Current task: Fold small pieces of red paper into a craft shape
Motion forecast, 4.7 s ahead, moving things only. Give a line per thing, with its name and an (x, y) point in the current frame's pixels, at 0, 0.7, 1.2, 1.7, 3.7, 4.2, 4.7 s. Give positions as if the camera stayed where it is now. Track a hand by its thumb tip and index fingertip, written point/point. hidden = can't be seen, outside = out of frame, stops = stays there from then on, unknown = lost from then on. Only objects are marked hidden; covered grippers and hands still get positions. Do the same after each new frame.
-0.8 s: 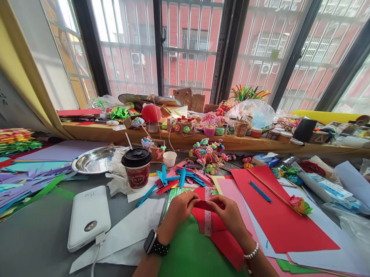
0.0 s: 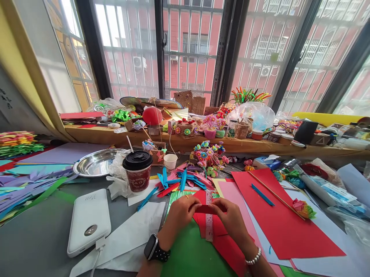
left hand: (198, 204)/(201, 206) (205, 215)/(208, 206) stops

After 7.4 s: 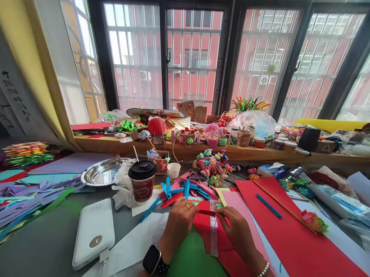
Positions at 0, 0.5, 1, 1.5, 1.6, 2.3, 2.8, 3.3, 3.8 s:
left hand: (195, 209)/(199, 212) (195, 211)/(199, 213) (199, 217)/(203, 220) (185, 203)/(190, 205) (190, 206)/(194, 205) (197, 212)/(198, 214) (198, 215)/(201, 219) (202, 220)/(204, 223) (203, 219)/(204, 223)
right hand: (219, 213)/(215, 215) (219, 213)/(216, 215) (211, 220)/(206, 220) (219, 212)/(215, 212) (215, 216)/(211, 216) (218, 215)/(213, 216) (216, 217)/(213, 210) (210, 221)/(205, 223) (211, 220)/(207, 225)

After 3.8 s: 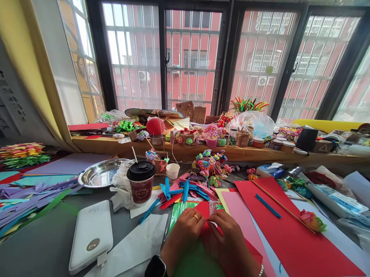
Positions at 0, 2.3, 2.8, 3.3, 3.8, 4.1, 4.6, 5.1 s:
right hand: (211, 221)/(207, 226) outside/(168, 250) outside/(168, 248) (191, 252)/(190, 223) (217, 216)/(213, 215) (216, 215)/(214, 217) stops

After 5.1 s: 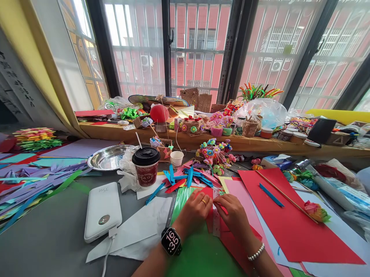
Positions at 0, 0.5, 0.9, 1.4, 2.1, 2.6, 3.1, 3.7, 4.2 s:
left hand: (208, 204)/(213, 200) (208, 204)/(212, 200) (208, 204)/(213, 200) (208, 203)/(212, 200) (203, 199)/(207, 195) stops
right hand: (216, 202)/(214, 204) (216, 202)/(213, 204) (216, 202)/(213, 204) (216, 201)/(213, 204) (221, 198)/(218, 199) stops

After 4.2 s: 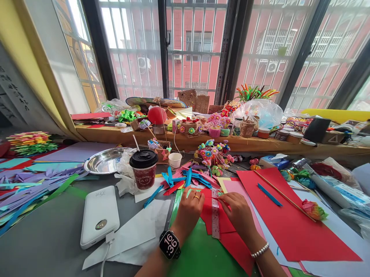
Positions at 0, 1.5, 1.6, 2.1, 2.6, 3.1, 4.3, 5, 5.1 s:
small red paper strip: (211, 198) (211, 195) (215, 193) (213, 196) (213, 203) (215, 212) (218, 221) stops
left hand: (200, 199)/(204, 195) (196, 195)/(202, 189) (196, 192)/(200, 187) (210, 193)/(209, 195) (211, 198)/(212, 202) (216, 203)/(215, 208) (218, 209)/(219, 217) stops

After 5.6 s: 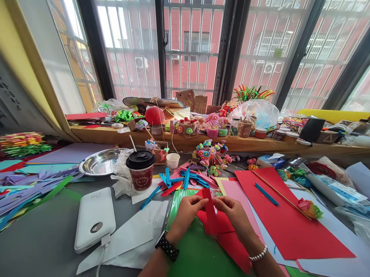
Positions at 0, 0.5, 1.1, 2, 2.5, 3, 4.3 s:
small red paper strip: (210, 212) (209, 207) (207, 201) (210, 202) (210, 202) (211, 198) (213, 210)
left hand: (209, 199)/(211, 205) (210, 200)/(209, 206) (207, 198)/(207, 204) (206, 201)/(209, 202) (205, 202)/(208, 204) (198, 195)/(201, 197) (216, 210)/(217, 204)
right hand: (216, 199)/(212, 203) (211, 206)/(213, 215) (210, 207)/(213, 216) (215, 201)/(211, 203) (216, 201)/(214, 197) (221, 197)/(220, 199) (215, 201)/(209, 197)

